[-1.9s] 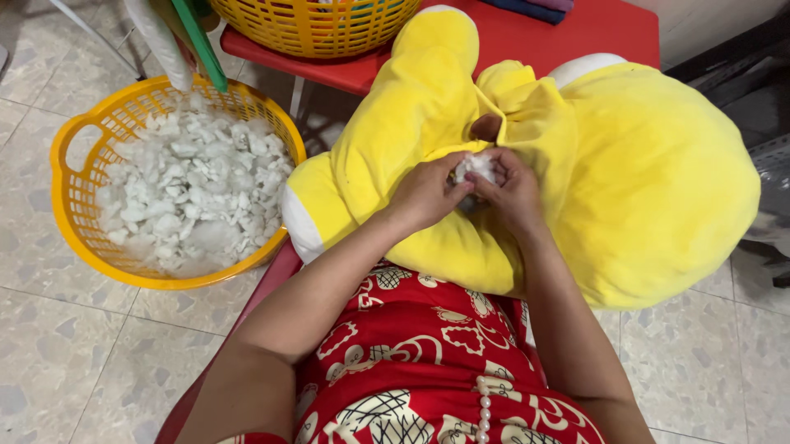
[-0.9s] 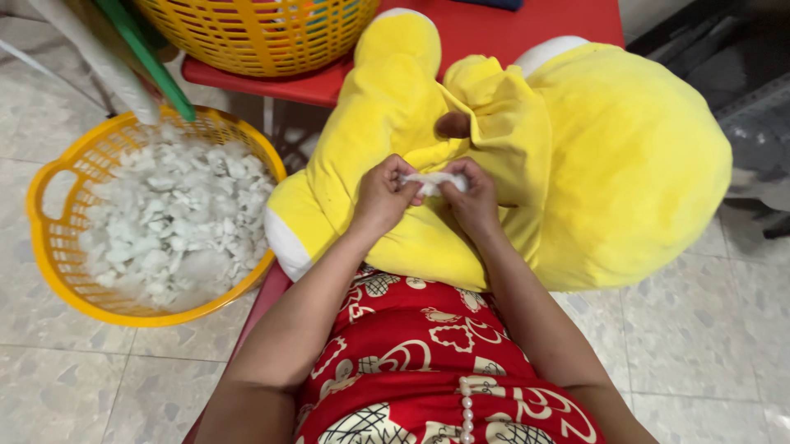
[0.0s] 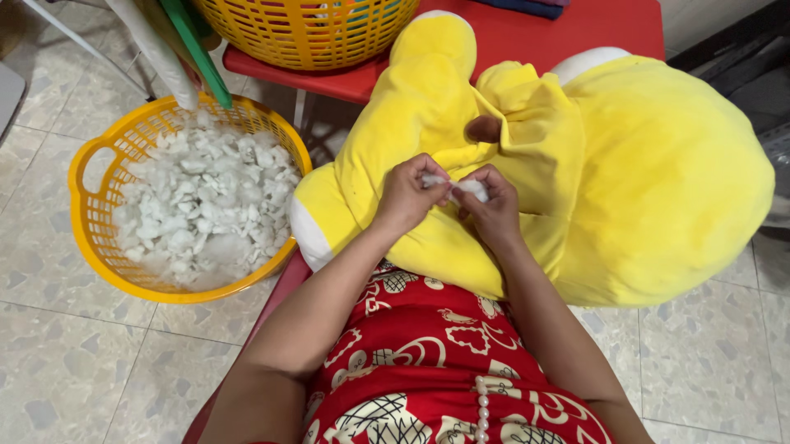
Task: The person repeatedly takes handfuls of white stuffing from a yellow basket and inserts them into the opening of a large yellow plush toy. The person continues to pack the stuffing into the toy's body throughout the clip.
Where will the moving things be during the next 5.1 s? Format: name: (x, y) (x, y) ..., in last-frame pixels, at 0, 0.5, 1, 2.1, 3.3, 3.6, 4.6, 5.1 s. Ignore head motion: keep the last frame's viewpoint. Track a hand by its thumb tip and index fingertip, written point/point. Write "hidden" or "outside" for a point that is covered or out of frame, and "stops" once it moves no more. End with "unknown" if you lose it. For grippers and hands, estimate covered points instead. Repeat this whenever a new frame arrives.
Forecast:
large yellow plush toy: (533, 175) (533, 175) (533, 175) (550, 174) (534, 171) stops
clump of white stuffing: (459, 187) (319, 138) (234, 154) hidden hidden hidden hidden hidden
clump of white stuffing: hidden hidden hidden hidden hidden (489, 182) (471, 186) (410, 142)
left hand: (451, 183)/(447, 180) (297, 133)/(286, 131) (181, 184)/(175, 182) (488, 183)/(490, 181) (450, 186)/(450, 172) (473, 214)/(474, 162) (459, 176)/(465, 174) (415, 146)/(420, 134)
right hand: (454, 191)/(466, 185) (331, 149)/(339, 137) (233, 165)/(236, 152) (486, 189)/(486, 196) (485, 201)/(493, 172) (486, 181)/(483, 175) (480, 190)/(482, 178) (464, 191)/(465, 166)

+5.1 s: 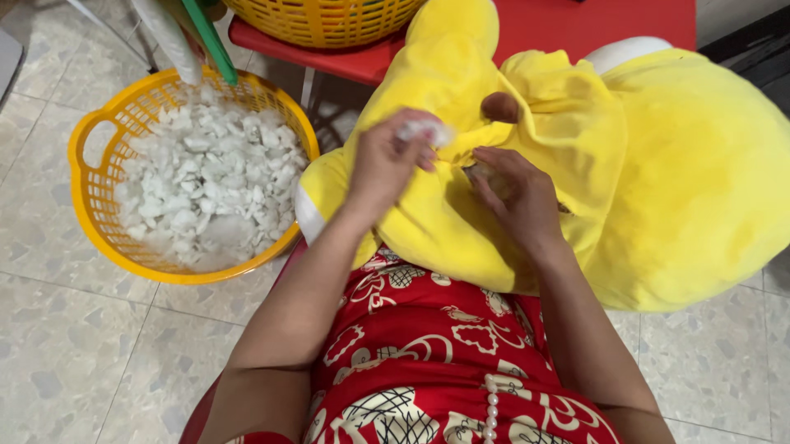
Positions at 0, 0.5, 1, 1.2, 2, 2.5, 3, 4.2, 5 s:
clump of white stuffing: (422, 132) (252, 151) hidden hidden hidden hidden hidden hidden hidden
clump of white stuffing: hidden hidden hidden hidden hidden (468, 177) (465, 173) (443, 153) (302, 110)
clump of white stuffing: hidden hidden hidden hidden hidden hidden hidden (512, 182) (472, 166)
left hand: (428, 136)/(434, 123) (262, 151)/(259, 139) (249, 173)/(225, 160) (245, 163)/(229, 150) (465, 205)/(473, 170) (465, 206)/(458, 150) (464, 203)/(455, 153) (450, 160)/(449, 150) (309, 113)/(301, 96)
right hand: (479, 187)/(481, 160) (323, 153)/(303, 132) (277, 173)/(247, 150) (277, 157)/(250, 136) (494, 209)/(501, 175) (468, 178)/(468, 156) (462, 184)/(471, 150) (526, 166)/(527, 158) (327, 110)/(325, 99)

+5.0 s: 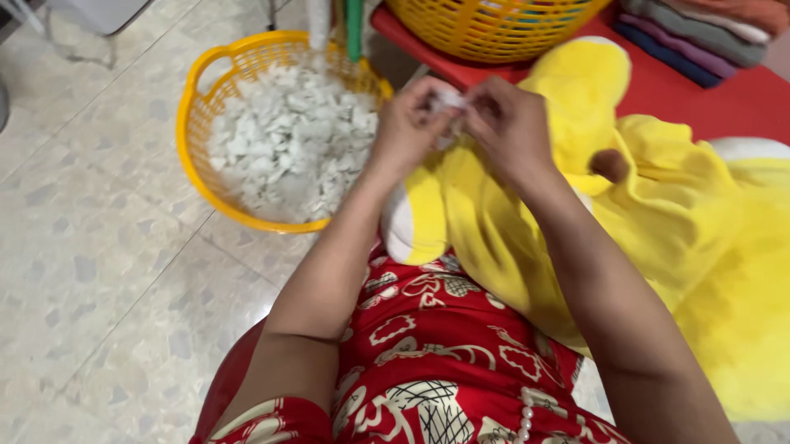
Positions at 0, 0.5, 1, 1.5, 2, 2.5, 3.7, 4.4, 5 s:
clump of white stuffing: (584, 201) (584, 201) (584, 201) (610, 241) (602, 231) (647, 231) hidden hidden hidden
left hand: (454, 113)/(454, 97) (344, 146)/(342, 138) (384, 128)/(382, 117) (601, 258)/(609, 241) (605, 268)/(591, 227) (559, 225)/(562, 228) (350, 148)/(337, 131) (341, 137)/(319, 143) (353, 122)/(346, 109)
right hand: (472, 117)/(475, 107) (379, 140)/(377, 123) (458, 130)/(453, 110) (604, 246)/(622, 208) (611, 223)/(618, 206) (659, 232)/(665, 208) (368, 148)/(354, 109) (357, 153)/(350, 111) (426, 132)/(413, 105)

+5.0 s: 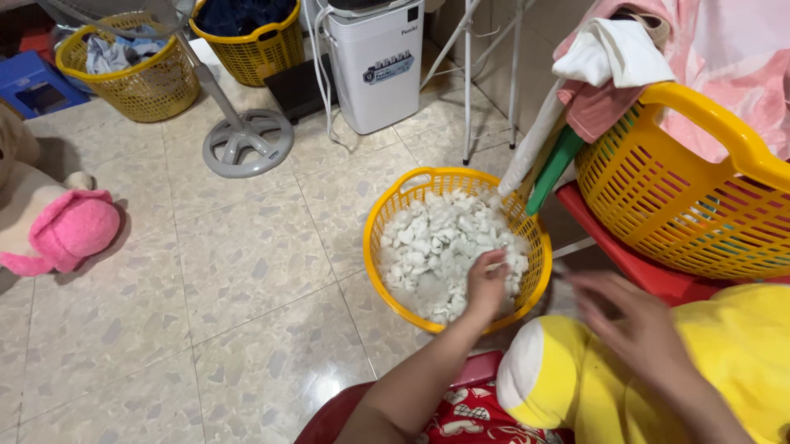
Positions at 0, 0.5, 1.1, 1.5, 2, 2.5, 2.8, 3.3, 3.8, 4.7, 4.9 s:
large yellow plush toy: (704, 376) (717, 392) (719, 407) (704, 395) (706, 392) outside outside outside outside stops
left hand: (509, 264)/(508, 251) outside outside outside outside outside outside outside outside outside outside
right hand: (586, 312)/(582, 284) outside/(762, 440) (729, 424)/(733, 418) outside/(750, 443) unknown

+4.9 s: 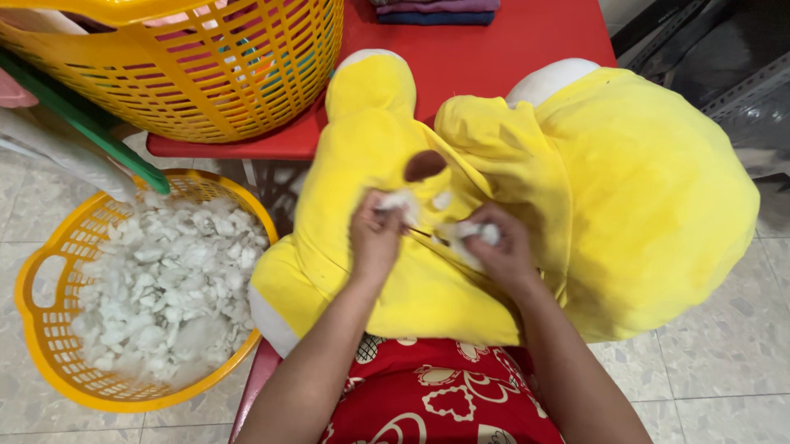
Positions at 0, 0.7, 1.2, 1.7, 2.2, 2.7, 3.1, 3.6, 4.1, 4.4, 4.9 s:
large yellow plush toy: (509, 216) (509, 216) (509, 216) (509, 216) (509, 216) (392, 185) (417, 181) (473, 204) (497, 208) (491, 210) (482, 213)
clump of white stuffing: (464, 237) (441, 182) (168, 216) hidden hidden hidden hidden hidden hidden hidden hidden
clump of white stuffing: hidden hidden hidden hidden hidden hidden hidden hidden (441, 226) (454, 225) (421, 230)
left hand: (405, 205)/(404, 206) (207, 211)/(194, 203) (150, 282)/(133, 288) (159, 276)/(123, 289) (167, 273)/(127, 273) (383, 229)/(381, 213) (438, 238)/(433, 210) (419, 225)/(415, 208) (435, 252)/(437, 213) (426, 236)/(421, 216) (407, 239)/(407, 238)
right hand: (466, 233)/(470, 224) (440, 168)/(438, 153) (132, 232)/(137, 215) (139, 265)/(149, 233) (88, 274)/(66, 254) (403, 215)/(394, 198) (431, 222)/(419, 190) (402, 240)/(391, 219) (445, 232)/(446, 225) (457, 231)/(457, 226) (430, 257)/(438, 226)

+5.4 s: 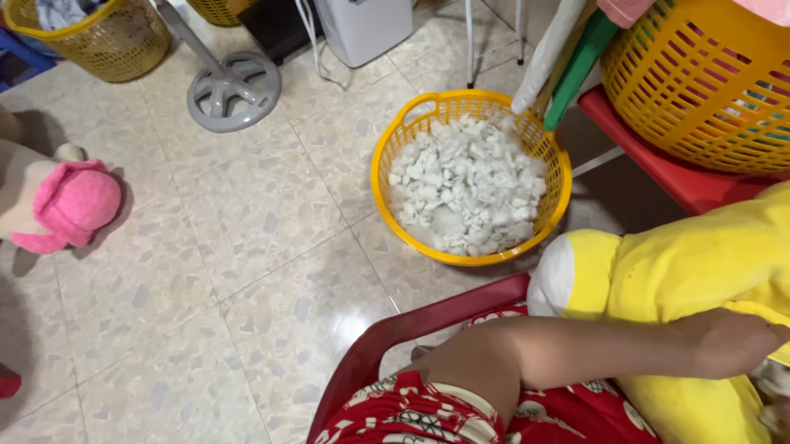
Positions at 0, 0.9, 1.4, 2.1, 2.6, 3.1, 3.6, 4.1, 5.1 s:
large yellow plush toy: (716, 308) (762, 334) (762, 334) (762, 334) (762, 334) outside outside outside outside
clump of white stuffing: (773, 380) (518, 169) (488, 173) hidden hidden hidden hidden hidden hidden
clump of white stuffing: hidden hidden hidden hidden hidden hidden hidden (770, 369) outside
left hand: (776, 351)/(785, 349) (519, 168)/(514, 164) (474, 167)/(469, 169) (461, 165)/(457, 153) (465, 165)/(458, 155) outside (732, 388)/(755, 359) (734, 381)/(761, 344) (786, 378)/(789, 350)
right hand: (727, 393)/(744, 393) (518, 186)/(513, 151) (490, 177)/(484, 148) (496, 166)/(495, 133) (567, 149)/(558, 125) outside (760, 389)/outside (761, 376)/(772, 370) outside

